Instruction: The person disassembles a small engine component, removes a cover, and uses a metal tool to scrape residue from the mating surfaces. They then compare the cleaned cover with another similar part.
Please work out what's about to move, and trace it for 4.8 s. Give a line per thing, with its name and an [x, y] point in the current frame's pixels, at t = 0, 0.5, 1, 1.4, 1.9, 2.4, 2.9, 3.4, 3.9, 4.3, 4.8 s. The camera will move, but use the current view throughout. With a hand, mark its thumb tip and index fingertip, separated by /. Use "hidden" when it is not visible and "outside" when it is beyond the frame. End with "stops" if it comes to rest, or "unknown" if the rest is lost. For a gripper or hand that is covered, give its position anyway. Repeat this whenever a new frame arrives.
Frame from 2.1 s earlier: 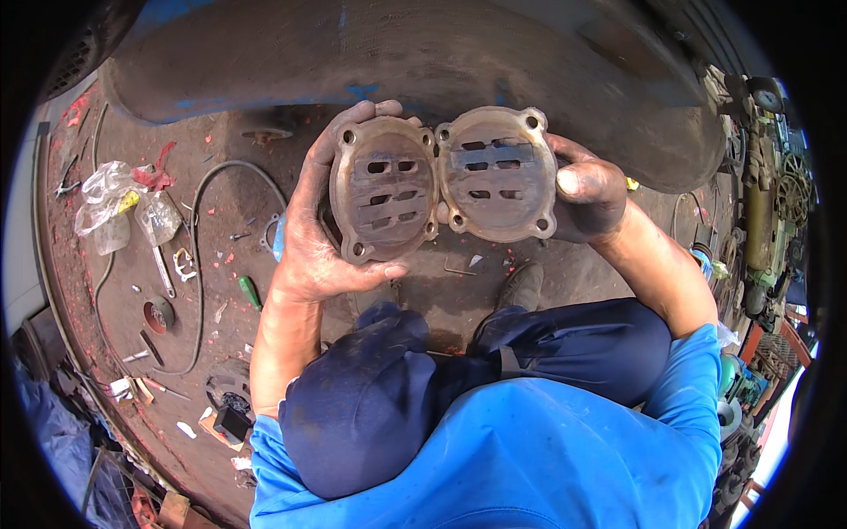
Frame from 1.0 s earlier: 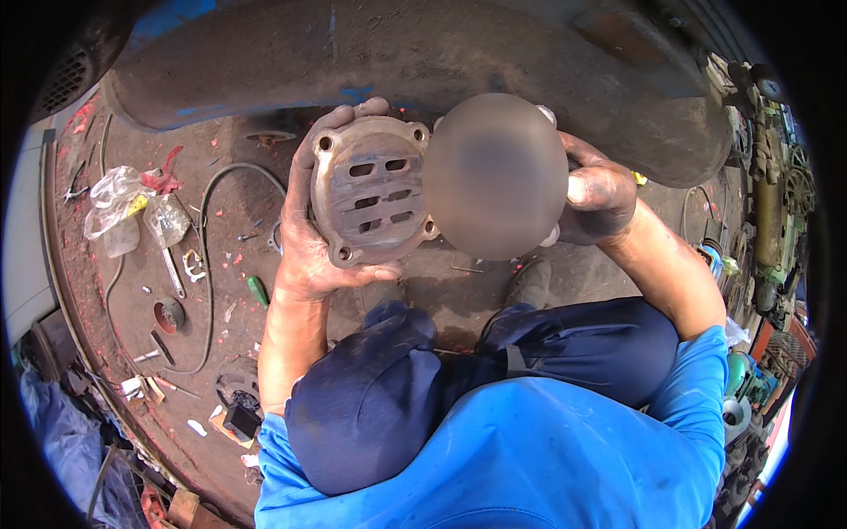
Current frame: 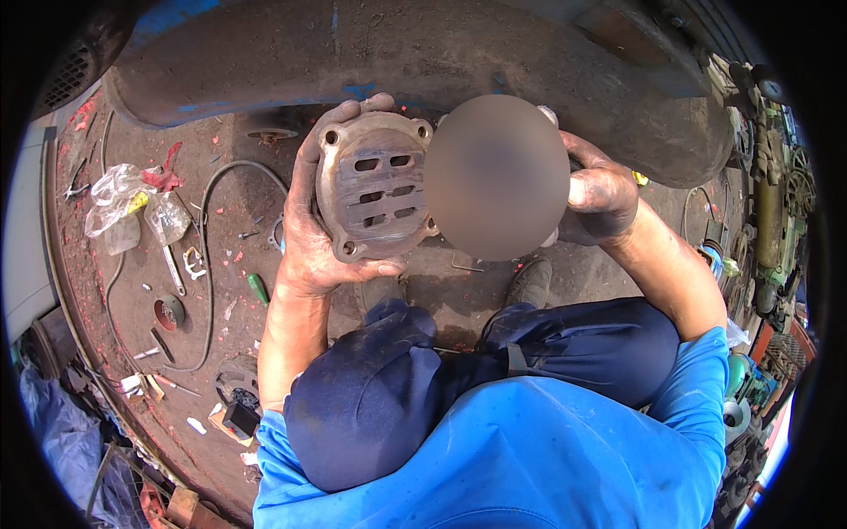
round slotted metal valve plate: [377, 186] [377, 184] [377, 184] [377, 184] [377, 183] [379, 184] [378, 184] [377, 184] [378, 183] [379, 183] [405, 180]
round slotted valve plate with reed strip: [496, 176] [496, 177] [496, 177] [494, 176] [493, 177] [493, 178] [492, 176] [490, 176] [489, 177] [485, 176] [473, 171]
left hand: [411, 286]/[350, 99] [407, 286]/[348, 97] [408, 284]/[349, 98] [406, 280]/[347, 98] [406, 280]/[345, 96] [413, 281]/[350, 96] [410, 279]/[347, 96] [410, 275]/[348, 97] [414, 275]/[349, 96] [416, 275]/[351, 97] [438, 259]/[389, 109]
right hand: [577, 195]/[472, 138] [573, 199]/[472, 140] [572, 199]/[472, 141] [576, 197]/[472, 143] [573, 199]/[468, 140] [572, 199]/[471, 139] [570, 202]/[469, 144] [565, 201]/[470, 143] [565, 202]/[467, 137] [559, 201]/[464, 139] [519, 198]/[446, 141]

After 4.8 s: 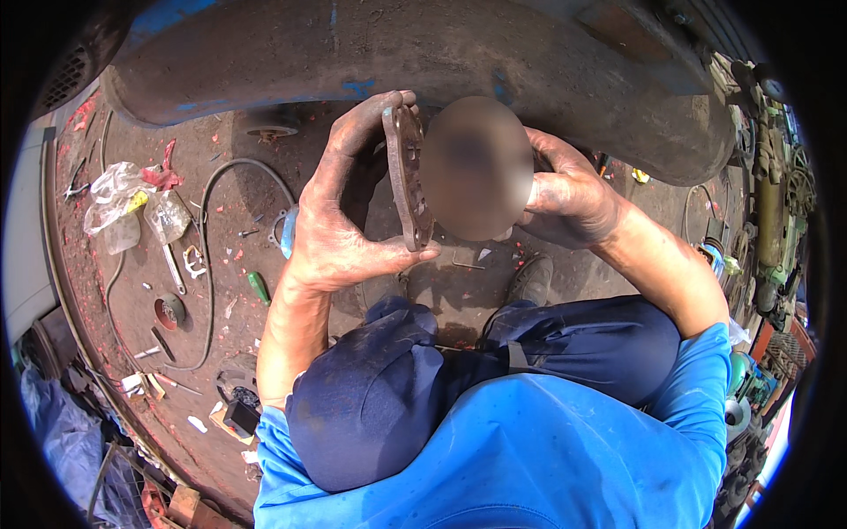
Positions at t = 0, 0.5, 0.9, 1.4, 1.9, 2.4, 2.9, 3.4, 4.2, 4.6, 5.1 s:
round slotted metal valve plate: [408, 177] [439, 163] [447, 163] [459, 164] [463, 184] [388, 175] [368, 180] [374, 181] [371, 184] [371, 185] hidden
round slotted valve plate with reed strip: [476, 168] [469, 163] [498, 176] [469, 161] [472, 179] [476, 165] [469, 165] [473, 170] stops
left hand: [441, 257]/[392, 105] [476, 203]/[431, 128] [466, 255]/[445, 153] [496, 242]/[439, 138] [473, 225]/[443, 118] [410, 257]/[375, 95] [385, 260]/[366, 97] [386, 260]/[369, 98] [389, 268]/[369, 99] [385, 269]/[368, 101] unknown
right hand: [524, 196]/[449, 137] [512, 154]/[442, 160] [513, 146]/[498, 171] [504, 162]/[462, 124] [519, 183]/[452, 141] [553, 145]/[456, 133] [539, 168]/[450, 136] [541, 175]/[451, 137] [546, 185]/[441, 140] [538, 190]/[444, 138] [538, 192]/[444, 135]

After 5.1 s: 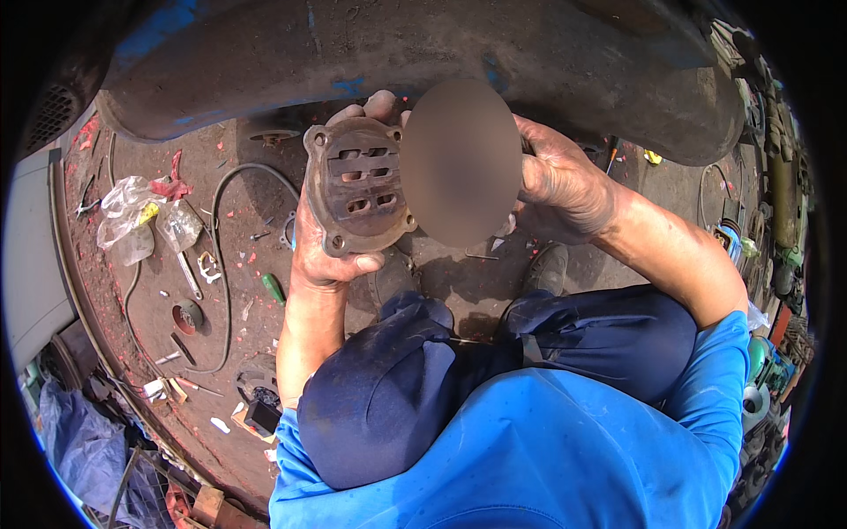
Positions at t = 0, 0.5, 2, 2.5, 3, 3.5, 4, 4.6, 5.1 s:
round slotted metal valve plate: hidden hidden [363, 183] [375, 183] [459, 177] [449, 181] [452, 178] [510, 191] [477, 222]
round slotted valve plate with reed strip: [459, 165] [458, 166] [457, 167] [460, 165] [472, 174] [459, 181] [462, 179] [521, 191] [484, 222]
right hand: [528, 180]/[436, 128] [532, 179]/[438, 123] [518, 178]/[434, 122] [523, 178]/[438, 125] [488, 207]/[439, 150] [445, 205]/[445, 148] [449, 188]/[446, 198] [550, 149]/[445, 155] [466, 229]/[460, 207]

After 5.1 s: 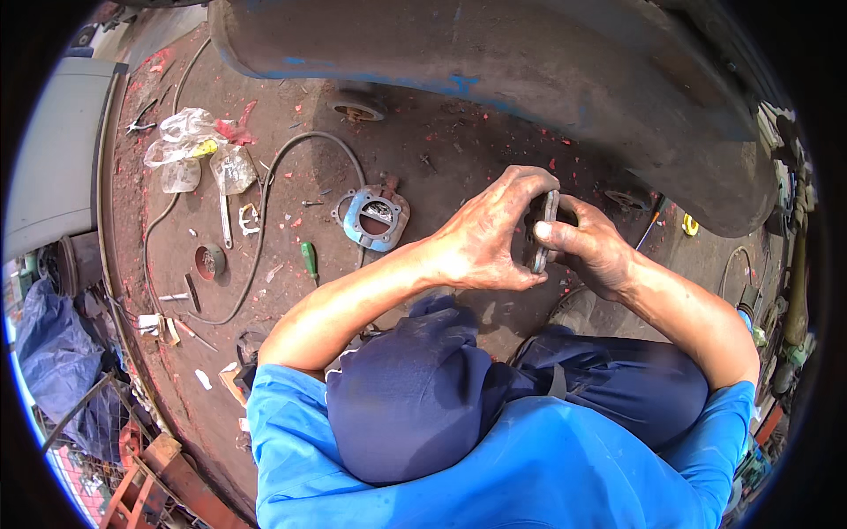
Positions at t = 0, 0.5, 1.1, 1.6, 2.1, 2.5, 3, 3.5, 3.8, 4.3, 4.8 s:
round slotted metal valve plate: [543, 231] [452, 232] [440, 221] [452, 215] [444, 197] [442, 196] [452, 191] [475, 181] [475, 181] [475, 181] hidden
round slotted valve plate with reed strip: [549, 233] [459, 232] [444, 222] [456, 215] [448, 196] [444, 193] [455, 189] [478, 178] [478, 178] [478, 178] hidden
blue cylinder head cover: [376, 217] [376, 217] [383, 219] [404, 210] [433, 200] [438, 207] stops
left hand: [538, 276]/[557, 183] [447, 279]/[431, 191] [370, 226]/[353, 199] [392, 216]/[380, 208] [426, 212]/[403, 199] [406, 220]/[390, 207] [438, 220]/[411, 166] [493, 10]/outside outside outside [540, 33]/outside
right hand: [542, 227]/[528, 217] [433, 228]/[452, 223] [425, 218]/[460, 211] [439, 214]/[480, 201] [430, 207]/[476, 185] [424, 207]/[466, 182] [418, 179]/[421, 169] [614, 35]/[615, 4] [619, 50]/[617, 23] [641, 33]/[617, 17] outside

